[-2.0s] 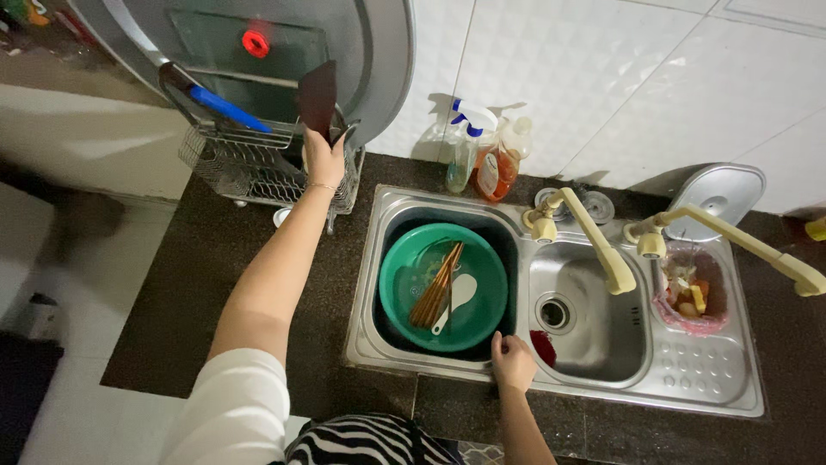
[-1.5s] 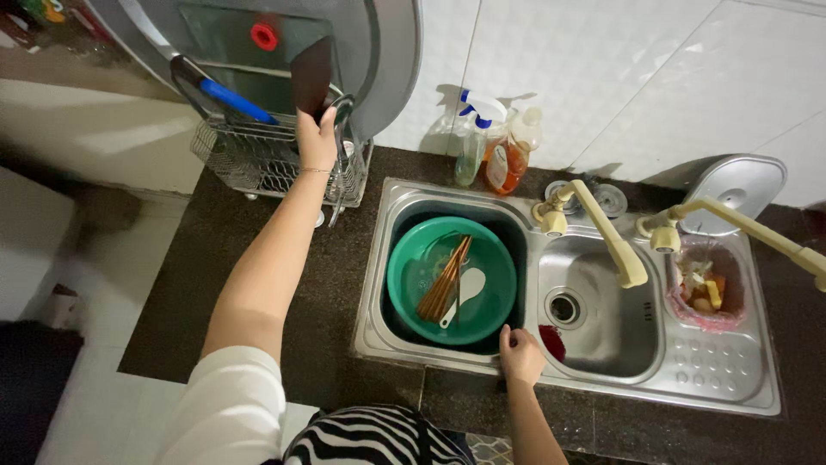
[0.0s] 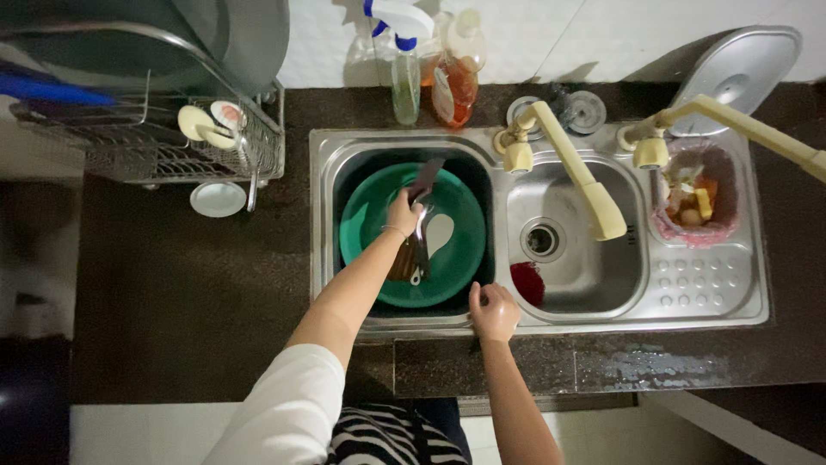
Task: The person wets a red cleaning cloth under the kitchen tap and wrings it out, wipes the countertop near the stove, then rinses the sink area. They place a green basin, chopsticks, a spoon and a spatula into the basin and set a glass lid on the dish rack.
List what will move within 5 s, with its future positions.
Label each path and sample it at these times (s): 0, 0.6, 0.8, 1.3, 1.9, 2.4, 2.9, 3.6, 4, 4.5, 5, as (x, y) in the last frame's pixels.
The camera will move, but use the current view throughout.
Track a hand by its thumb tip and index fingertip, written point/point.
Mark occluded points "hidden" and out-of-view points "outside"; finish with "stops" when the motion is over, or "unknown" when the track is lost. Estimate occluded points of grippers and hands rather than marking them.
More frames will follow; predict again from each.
bunch of small plastic spoons: (214, 127) (218, 114) (232, 112) (236, 107) (224, 104) (204, 67) (404, 245) (409, 234) stops
small metal-handled utensil: (253, 189) (253, 189) (253, 189) (253, 189) (253, 189) (253, 189) (253, 189) (253, 189) (253, 189) (258, 171) (186, 45)
left hand: (428, 195)/(416, 178) (250, 132)/(227, 88) (245, 117)/(239, 82) (251, 112)/(242, 88) (241, 92)/(238, 81) (219, 44)/(219, 21) (425, 230)/(430, 225) (282, 124)/(284, 116) (250, 109)/(247, 105) (258, 131)/(256, 130) (229, 70)/(215, 57)
right hand: (476, 283)/(484, 299) (480, 272)/(487, 286) (481, 270)/(489, 284) (481, 268)/(488, 283) (477, 266)/(486, 281) (476, 267)/(482, 281) (473, 280)/(481, 294) (475, 275)/(482, 286) stops

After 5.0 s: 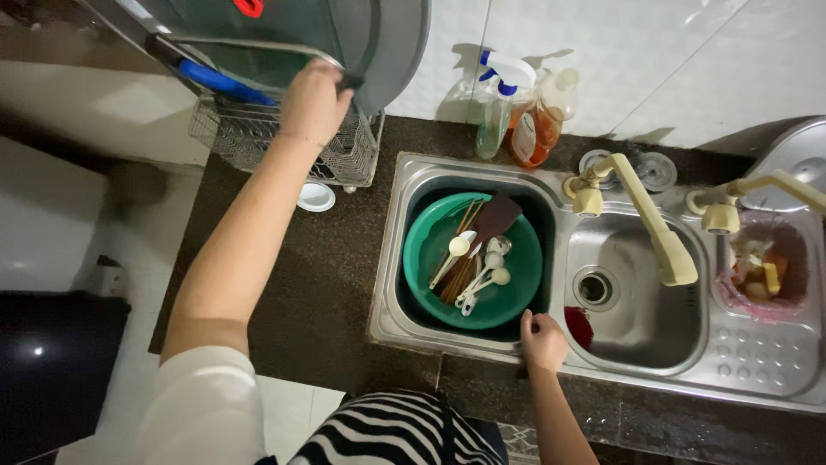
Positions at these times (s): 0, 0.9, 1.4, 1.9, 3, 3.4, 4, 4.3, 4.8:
small metal-handled utensil: (341, 75) (470, 265) (470, 265) (470, 265) (470, 265) (470, 265) hidden hidden hidden
black-handled cleaver and blue-handled knife: (222, 83) (222, 83) (250, 75) (246, 71) outside (217, 116) (499, 226) (498, 248) (498, 256)
left hand: (351, 97)/(342, 85) (256, 81)/(173, 64) (280, 59)/(231, 41) (273, 42)/(239, 38) outside outside (529, 181)/(508, 165) (526, 204)/(506, 191) (534, 215)/(516, 196)
right hand: (528, 312)/(533, 325) (535, 302)/(541, 315) (560, 305)/(554, 313) (577, 345)/(566, 346) (587, 360)/(573, 358) (591, 370)/(577, 368) (606, 434)/(588, 426) (606, 450)/(590, 442) (610, 461)/(594, 453)

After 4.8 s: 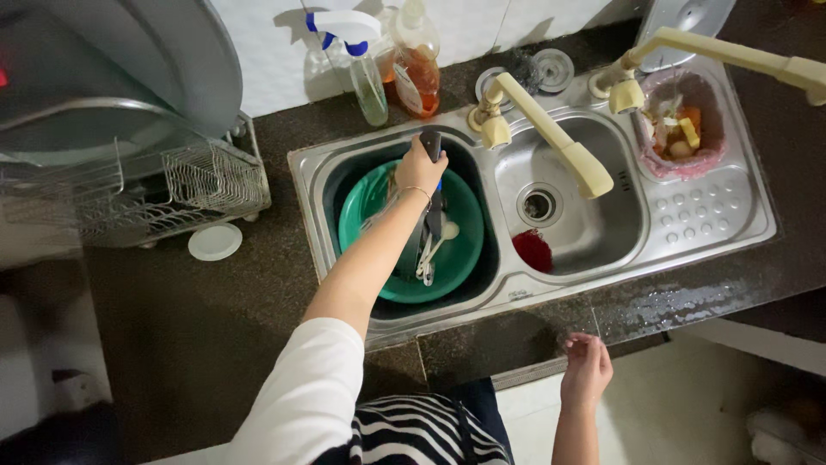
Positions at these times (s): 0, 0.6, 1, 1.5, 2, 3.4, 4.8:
rectangular glass lid with red ring: (65, 129) (65, 129) (65, 129) (65, 129) (77, 58) outside (420, 187)
left hand: (447, 148)/(423, 137) (453, 159)/(432, 145) (382, 194)/(381, 182) (236, 284)/(235, 274) (231, 316)/(240, 307) (274, 298)/(284, 290) (314, 328)/(323, 323)
right hand: (597, 339)/(581, 338) (592, 335)/(577, 335) (569, 295)/(553, 297) (320, 135)/(313, 127) outside outside (440, 139)/(426, 113)

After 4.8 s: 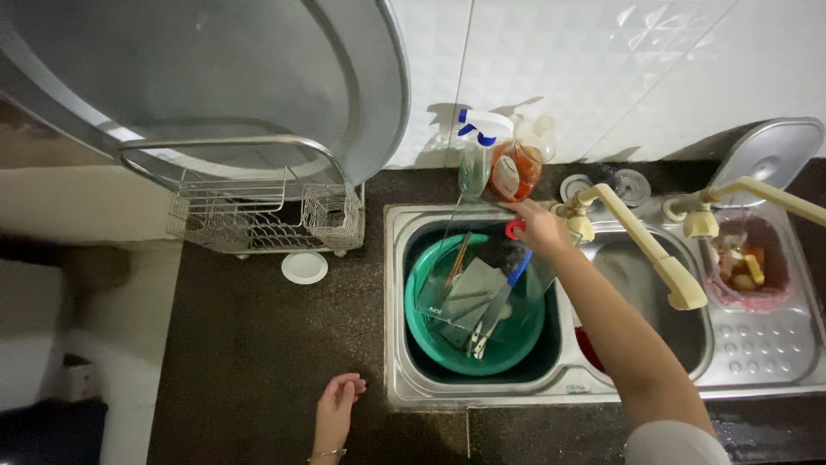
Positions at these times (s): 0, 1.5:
left hand: (350, 381)/(358, 378) (310, 407)/(321, 403)
right hand: (516, 230)/(508, 205) (483, 140)/(490, 133)

